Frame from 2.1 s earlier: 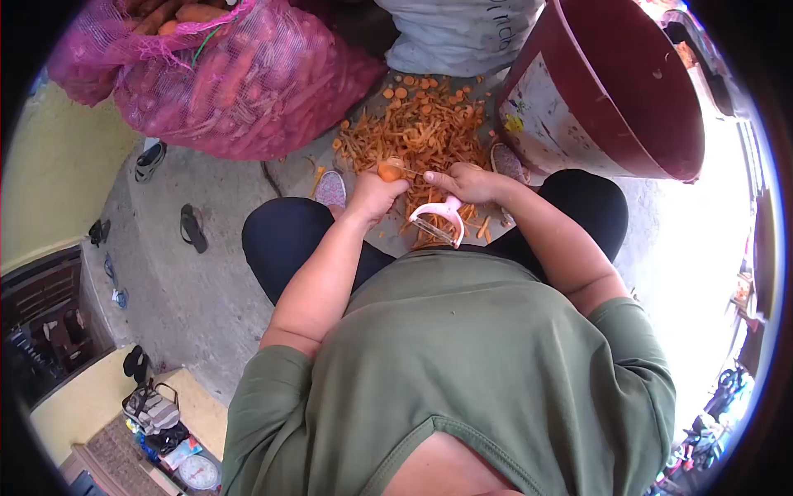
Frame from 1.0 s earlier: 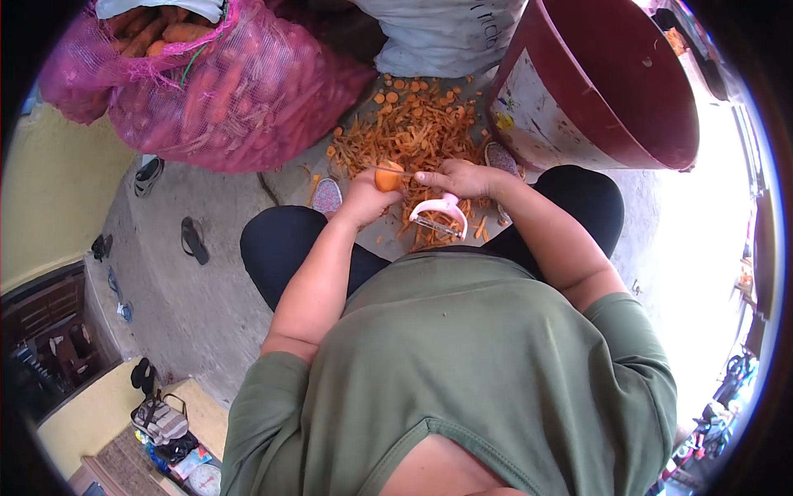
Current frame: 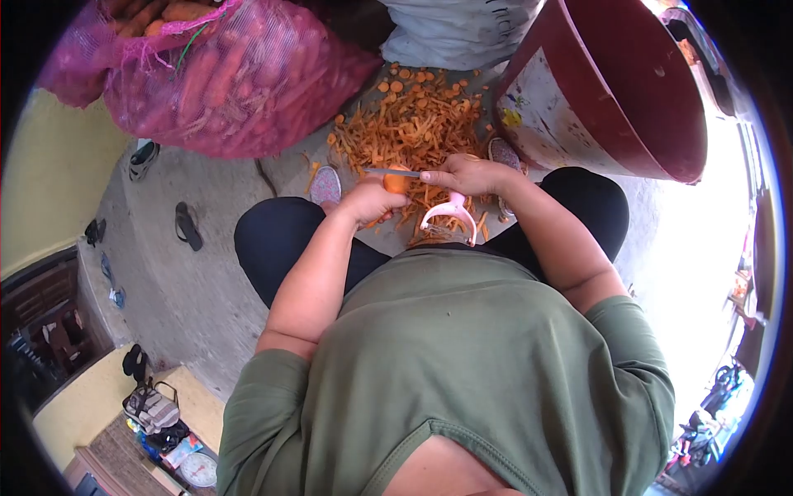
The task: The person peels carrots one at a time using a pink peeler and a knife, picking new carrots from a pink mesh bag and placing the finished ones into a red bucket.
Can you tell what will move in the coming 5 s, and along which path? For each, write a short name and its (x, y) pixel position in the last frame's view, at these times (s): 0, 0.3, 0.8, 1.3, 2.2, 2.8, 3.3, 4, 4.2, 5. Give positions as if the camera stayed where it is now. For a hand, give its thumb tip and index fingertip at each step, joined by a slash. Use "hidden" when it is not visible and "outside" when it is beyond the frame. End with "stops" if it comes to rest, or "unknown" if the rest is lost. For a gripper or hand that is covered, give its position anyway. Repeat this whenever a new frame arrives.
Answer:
peeled carrot: (395, 182) (392, 185) (377, 181) (369, 178) (354, 178) (365, 174) (411, 101) (365, 134) (376, 157) outside
pink peeler: (451, 215) (445, 209) (435, 208) (436, 183) (423, 166) (405, 165) (425, 168) (437, 132) (414, 195) (420, 177)
black-handled knife: (406, 174) (404, 173) (390, 172) (402, 157) (422, 134) (421, 115) (447, 135) (441, 93) (393, 145) (434, 150)
left hand: (408, 202)/(403, 199) (401, 203)/(398, 192) (389, 194)/(376, 173) (381, 187)/(370, 169) (376, 181)/(369, 173) (394, 173)/(390, 162) (399, 78)/(454, 70) (378, 128)/(385, 121) (394, 167)/(395, 153) outside
right hand: (422, 176)/(454, 193) (418, 176)/(445, 188) (401, 176)/(435, 196) (414, 152)/(430, 175) (429, 143)/(451, 170) (418, 139)/(431, 155) (432, 141)/(456, 159) (446, 109)/(454, 149) (405, 161)/(432, 178) (423, 160)/(449, 173)

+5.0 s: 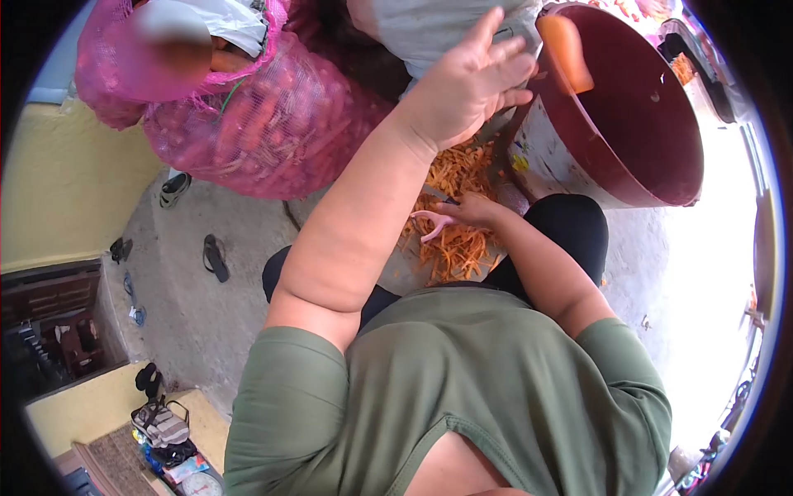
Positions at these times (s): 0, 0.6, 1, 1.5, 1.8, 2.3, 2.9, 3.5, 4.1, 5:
thick carrot: (229, 61) (216, 67) (204, 72) (426, 229) (421, 236) (411, 230) (408, 225) (402, 252) (398, 246) (397, 247)
pink peeler: (434, 223) (421, 202) (429, 203) (431, 200) (449, 199) (440, 202) (430, 232) (419, 240) (443, 189) (427, 208)
black-handled knife: (446, 198) (433, 170) (436, 162) (439, 158) (452, 151) (446, 157) (421, 179) (404, 190) (447, 143) (423, 160)
left hand: (518, 45)/(521, 33) (240, 63)/(234, 50) (208, 85)/(185, 72) (438, 246)/(437, 215) (433, 244)/(433, 222) (393, 204)/(396, 201) (398, 209)/(411, 213) (396, 222)/(410, 225) (393, 229)/(408, 231) (391, 226)/(407, 233)
right hand: (436, 208)/(460, 219) (435, 191)/(451, 200) (436, 185)/(459, 199) (434, 181)/(452, 193) (451, 173)/(473, 185) (442, 182)/(461, 196) (427, 202)/(447, 204) (419, 210)/(434, 204) (454, 170)/(469, 173) (435, 187)/(451, 184)

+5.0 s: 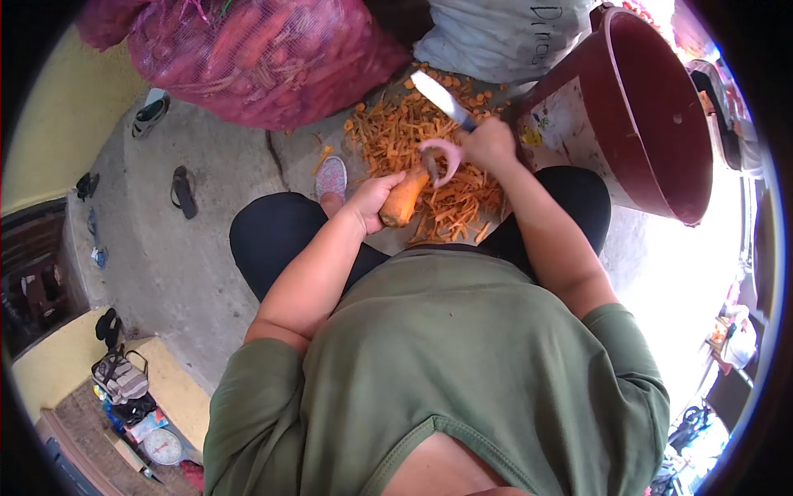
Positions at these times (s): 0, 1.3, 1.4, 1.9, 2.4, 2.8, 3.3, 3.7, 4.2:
pink peeler: (444, 159) (451, 153) (431, 176) (421, 197) (415, 211) (416, 208) (408, 212) (421, 189) (419, 195)
black-handled knife: (450, 107) (459, 104) (428, 119) (408, 142) (398, 159) (399, 155) (391, 158) (409, 132) (405, 138)
right hand: (458, 138)/(474, 139) (464, 137)/(478, 139) (443, 149)/(455, 148) (426, 163)/(440, 159) (419, 176)/(429, 169) (420, 174)/(432, 165) (412, 177)/(425, 170) (426, 158)/(439, 154) (420, 162)/(433, 159)

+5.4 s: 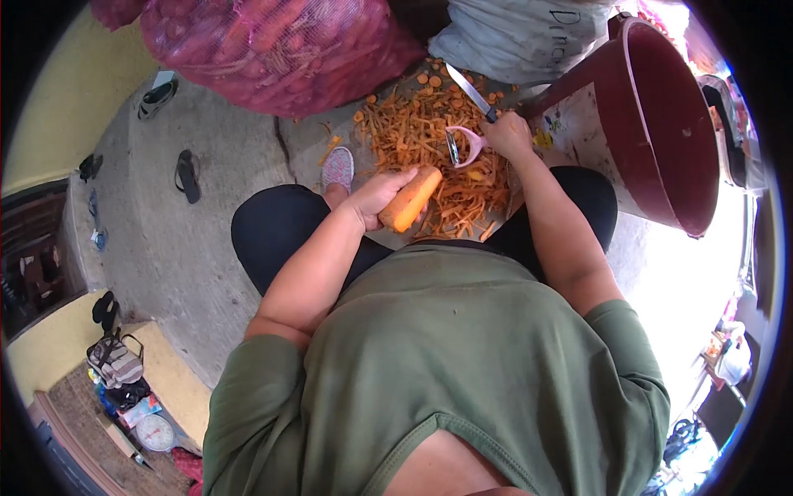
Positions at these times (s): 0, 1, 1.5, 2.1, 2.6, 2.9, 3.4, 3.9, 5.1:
pink peeler: (466, 145) (448, 155) (454, 153) (453, 157) (460, 149) (443, 173) (443, 170) (440, 178) (450, 161)
black-handled knife: (475, 97) (451, 101) (459, 100) (450, 110) (463, 100) (434, 119) (435, 115) (430, 122) (445, 108)
left hand: (412, 169)/(428, 188) (410, 167)/(425, 185) (413, 172)/(427, 186) (415, 171)/(426, 181) (414, 173)/(427, 186) (414, 173)/(423, 194) (419, 174)/(428, 185) (415, 172)/(428, 182) (420, 211)/(413, 190)
right hand: (481, 126)/(495, 128) (459, 132)/(473, 132) (464, 133)/(479, 135) (464, 136)/(480, 137) (472, 129)/(490, 135) (449, 145)/(463, 145) (450, 144)/(469, 144) (449, 149)/(460, 146) (461, 143)/(477, 143)

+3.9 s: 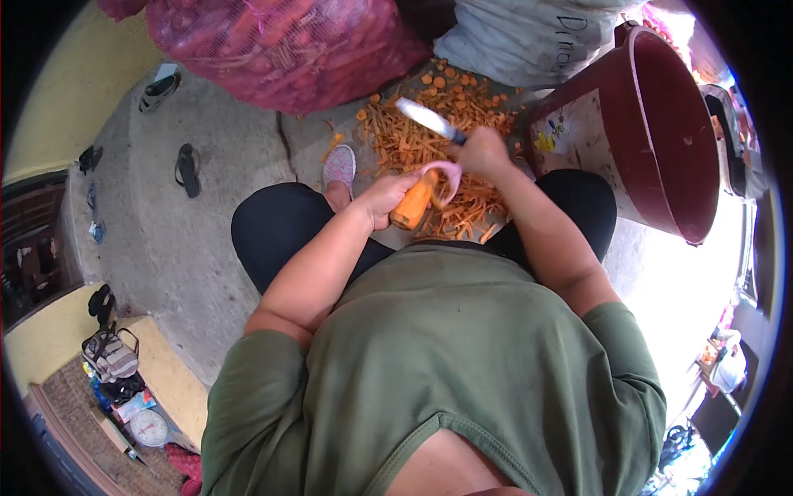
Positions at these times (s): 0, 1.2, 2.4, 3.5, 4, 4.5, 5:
thick carrot: (414, 201) (413, 197) (388, 186) (401, 176) (398, 182) (399, 181) (393, 176)
pink peeler: (444, 179) (454, 162) (433, 218) (436, 197) (444, 210) (451, 202) (448, 180)
black-handled knife: (435, 123) (451, 109) (412, 174) (438, 170) (432, 175) (439, 165) (455, 159)
left hand: (419, 172)/(432, 182) (423, 211)/(417, 189) (398, 194)/(388, 179) (409, 188)/(404, 160) (414, 184)/(412, 173) (414, 188)/(413, 177) (413, 170)/(410, 162)
right hand: (453, 150)/(465, 147) (466, 145)/(481, 145) (437, 204)/(432, 200) (438, 191)/(443, 192) (431, 198)/(434, 195) (437, 187)/(432, 186) (447, 171)/(448, 181)

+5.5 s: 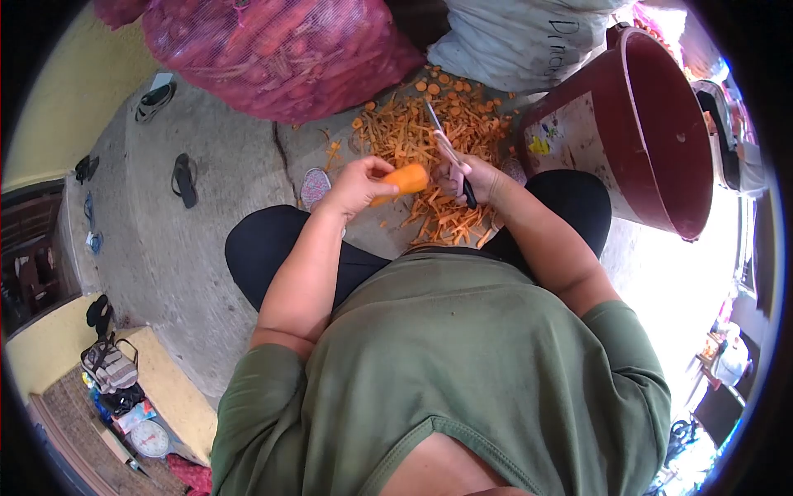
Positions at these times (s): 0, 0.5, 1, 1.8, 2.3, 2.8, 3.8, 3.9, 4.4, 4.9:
thick carrot: (399, 182) (411, 189) (425, 184) (442, 204) (411, 183) (400, 183) (417, 202) (419, 206) (415, 197) (435, 217)
pink peeler: (449, 153) (422, 163) (429, 156) (452, 192) (456, 200) (493, 226) (493, 244) (493, 246) (474, 238) (459, 183)
black-handled knife: (442, 136) (439, 151) (440, 141) (441, 124) (450, 132) (423, 146) (427, 173) (426, 173) (426, 161) (464, 127)
left hand: (394, 190)/(391, 168) (413, 206)/(425, 169) (441, 205)/(440, 169) (441, 214)/(452, 189) (425, 193)/(417, 165) (420, 187)/(409, 168) (435, 207)/(440, 181) (437, 212)/(442, 185) (433, 201)/(437, 173) (451, 229)/(456, 208)
right hand: (442, 143)/(429, 177) (432, 152)/(430, 165) (434, 144)/(424, 167) (446, 135)/(436, 168) (449, 136)/(453, 172) (440, 155)/(451, 189) (449, 199)/(459, 191) (450, 202)/(459, 193) (443, 187)/(444, 191) (460, 140)/(454, 153)

